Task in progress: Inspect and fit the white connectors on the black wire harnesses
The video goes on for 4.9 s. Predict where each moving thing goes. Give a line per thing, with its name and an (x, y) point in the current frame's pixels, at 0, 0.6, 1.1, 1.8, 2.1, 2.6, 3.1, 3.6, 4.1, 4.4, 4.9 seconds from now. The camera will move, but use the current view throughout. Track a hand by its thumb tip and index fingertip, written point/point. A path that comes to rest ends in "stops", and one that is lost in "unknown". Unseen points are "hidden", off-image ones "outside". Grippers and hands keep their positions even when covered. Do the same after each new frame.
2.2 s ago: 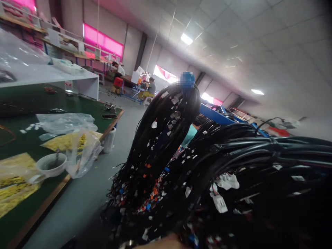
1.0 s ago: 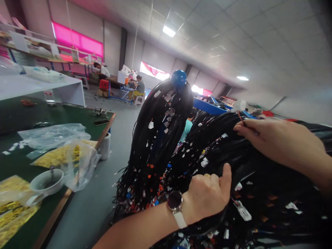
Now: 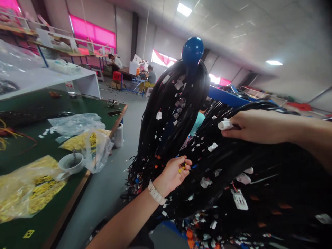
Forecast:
white wire connector: (225, 124) (223, 126) (226, 132) (225, 136) stops
handful of small yellow clips: (182, 169) (187, 162) (192, 155) (196, 150) (198, 148) (198, 148) (198, 148) hidden hidden hidden hidden
left hand: (186, 159)/(187, 158) (200, 145)/(206, 140) (204, 140)/(211, 140) (208, 140)/(211, 135) (209, 142)/(210, 139) (211, 143)/(214, 138) (211, 142)/(215, 136) (216, 139)/(215, 137) (218, 139)/(217, 137) (222, 135)/(217, 135) (225, 135)/(220, 135)
right hand: (221, 133)/(238, 135) (221, 132)/(228, 131) (221, 136)/(215, 134) (222, 138)/(220, 138) (221, 139)/(220, 139) (221, 138)/(220, 139) (221, 138)/(221, 140) (222, 138)/(221, 140) (222, 135)/(219, 137) (220, 136)/(219, 142) (223, 134)/(216, 137)

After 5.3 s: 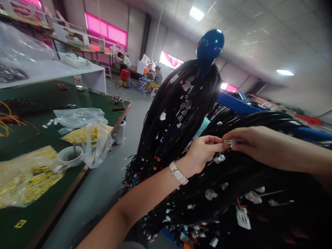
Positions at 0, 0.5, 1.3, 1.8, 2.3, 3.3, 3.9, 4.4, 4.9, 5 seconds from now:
white wire connector: (230, 143) (232, 138) (231, 137) (239, 153) stops
white wire connector: (243, 218) (243, 218) (243, 218) (243, 218) (234, 221) (207, 187) (211, 190) stops
handful of small yellow clips: hidden hidden hidden hidden (160, 237) (177, 195) (158, 185) (120, 181) (84, 178) (78, 177)
left hand: (236, 146)/(224, 144) (230, 141)/(225, 143) (236, 140)/(223, 147) (186, 167)/(189, 169) (170, 227)/(167, 223) (191, 185)/(197, 181) (166, 175)/(170, 171) (22, 162)/(16, 175) unknown
right hand: (232, 142)/(222, 144) (230, 139)/(220, 137) (231, 139)/(223, 135) (309, 209)/(320, 200) (219, 216)/(234, 205) (209, 189)/(208, 180) (209, 190)/(211, 182) stops

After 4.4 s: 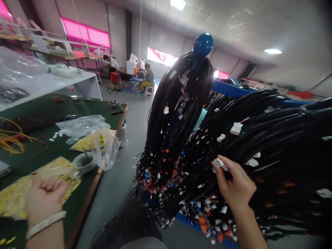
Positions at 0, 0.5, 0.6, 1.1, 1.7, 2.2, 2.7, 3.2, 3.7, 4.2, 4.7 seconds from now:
white wire connector: (219, 163) (219, 163) (219, 163) (222, 165) (222, 166) (223, 167) (228, 165) (229, 166) stops
handful of small yellow clips: (139, 172) (107, 174) (100, 175) (140, 174) (196, 172) hidden hidden hidden hidden hidden hidden
right hand: (215, 164)/(218, 157) (215, 164)/(218, 156) (215, 164)/(218, 157) (216, 165)/(219, 159) (217, 167)/(220, 160) (218, 168)/(221, 161) (229, 171)/(223, 160) (229, 172)/(223, 160) (228, 173)/(223, 162) (229, 171)/(224, 160) (230, 171)/(223, 160)

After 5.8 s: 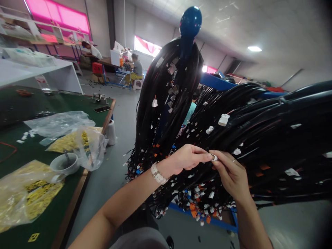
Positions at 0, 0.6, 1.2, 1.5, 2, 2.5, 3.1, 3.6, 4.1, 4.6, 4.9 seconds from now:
white wire connector: (214, 158) (214, 159) (237, 171) (238, 170) (225, 170) (215, 168) (213, 167) hidden hidden hidden hidden
left hand: (219, 157)/(212, 162) (217, 158)/(217, 165) (208, 159)/(213, 161) (203, 166)/(205, 158) (202, 167)/(202, 163) (199, 166)/(208, 159) (179, 159)/(177, 151) (183, 152)/(186, 151) (187, 157)/(189, 152) (192, 158)/(192, 155) (196, 157)/(194, 157)
right hand: (214, 162)/(209, 152) (214, 163)/(209, 153) (244, 168)/(238, 161) (230, 169)/(235, 160) (209, 161)/(209, 157) (206, 171)/(203, 152) (202, 160)/(202, 158) (197, 159)/(202, 158) stops

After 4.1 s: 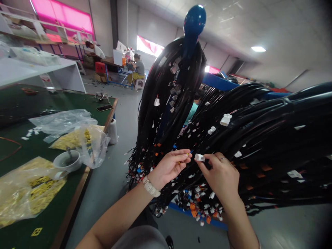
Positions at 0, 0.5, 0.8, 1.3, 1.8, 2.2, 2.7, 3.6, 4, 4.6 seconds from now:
left hand: (188, 156)/(190, 151) (193, 158)/(193, 155) (197, 157)/(195, 156) (201, 158)/(197, 158) (202, 158)/(197, 159) (202, 162)/(198, 160) (202, 159)/(197, 158) (200, 154)/(199, 157) (201, 153)/(199, 157) (199, 155)/(197, 159)

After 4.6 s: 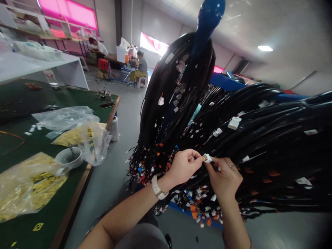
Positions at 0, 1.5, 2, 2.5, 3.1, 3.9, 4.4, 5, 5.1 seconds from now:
white wire connector: (207, 158) (208, 158) (209, 160) (212, 162) (221, 171) (250, 173) (234, 137) (227, 123) (228, 123)
small white wire connector: (217, 133) (217, 133) (217, 133) (217, 133) (217, 133) (219, 133) (216, 132) (218, 123) (219, 124)
left hand: (203, 158)/(202, 162) (209, 158)/(204, 159) (210, 161)/(207, 161) (214, 162)/(211, 165) (205, 155)/(206, 159) (220, 134)/(219, 134) (213, 124)/(213, 131) (228, 128)/(220, 127) (227, 128)/(221, 125)
right hand: (207, 158)/(209, 159) (207, 158)/(209, 160) (209, 159)/(210, 160) (210, 160)/(211, 160) (211, 169)/(215, 167) (228, 161)/(232, 165) (225, 139)/(227, 122) (227, 126)/(219, 118) (229, 128)/(217, 118)

